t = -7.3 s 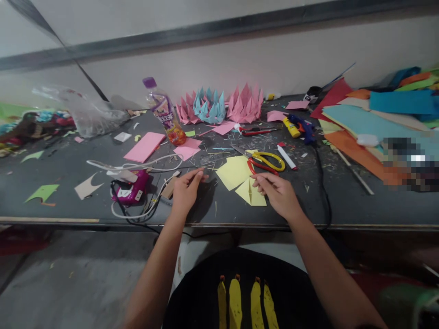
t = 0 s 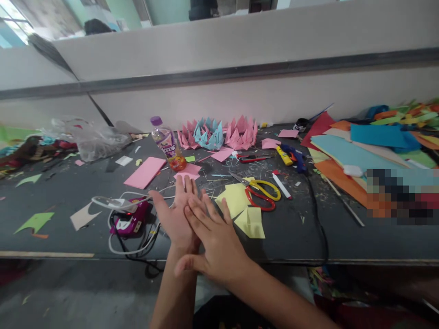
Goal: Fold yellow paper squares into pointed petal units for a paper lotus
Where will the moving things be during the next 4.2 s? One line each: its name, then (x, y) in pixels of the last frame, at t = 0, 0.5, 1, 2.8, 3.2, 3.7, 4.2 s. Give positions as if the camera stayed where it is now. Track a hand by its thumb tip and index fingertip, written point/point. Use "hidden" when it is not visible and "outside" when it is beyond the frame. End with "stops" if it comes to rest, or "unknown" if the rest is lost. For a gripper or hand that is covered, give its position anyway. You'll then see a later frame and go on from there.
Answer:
left hand: (152, 192)/(182, 173) (189, 193)/(199, 186) (168, 185)/(194, 173) unknown
right hand: (172, 264)/(184, 210) (215, 221)/(203, 203) (222, 247)/(198, 227) (229, 211)/(220, 185) (262, 205)/(248, 186) (275, 195)/(248, 185) (252, 201)/(227, 194)

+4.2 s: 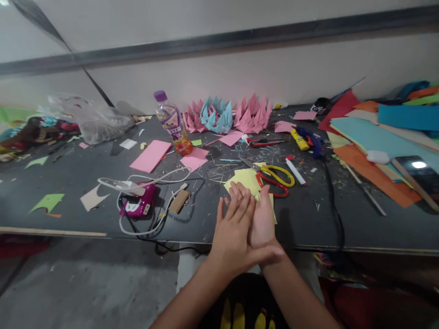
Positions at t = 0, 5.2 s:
right hand: (266, 185)/(238, 178) (277, 276)/(269, 255)

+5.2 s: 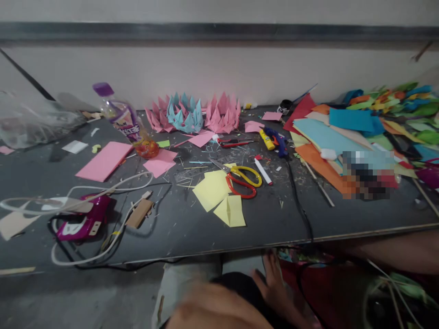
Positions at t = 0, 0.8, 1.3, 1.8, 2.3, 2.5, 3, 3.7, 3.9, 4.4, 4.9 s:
red and black utility knife: (235, 143) (235, 143) (235, 143) (229, 140) (225, 136) (226, 139) (219, 183) (217, 190) (217, 190) (217, 185) (222, 175)
stack of yellow paper squares: (211, 190) (211, 190) (211, 190) (211, 190) (219, 180) (222, 184) stops
right hand: (248, 279)/(241, 257) (232, 174)/(229, 170) (240, 175)/(234, 171) (234, 144)/(233, 141) (230, 155)/(217, 143) (226, 154)/(223, 152) (225, 190)/(214, 180) (224, 196)/(211, 184) (224, 197)/(211, 186) (222, 193)/(211, 181) (229, 184)/(218, 171)

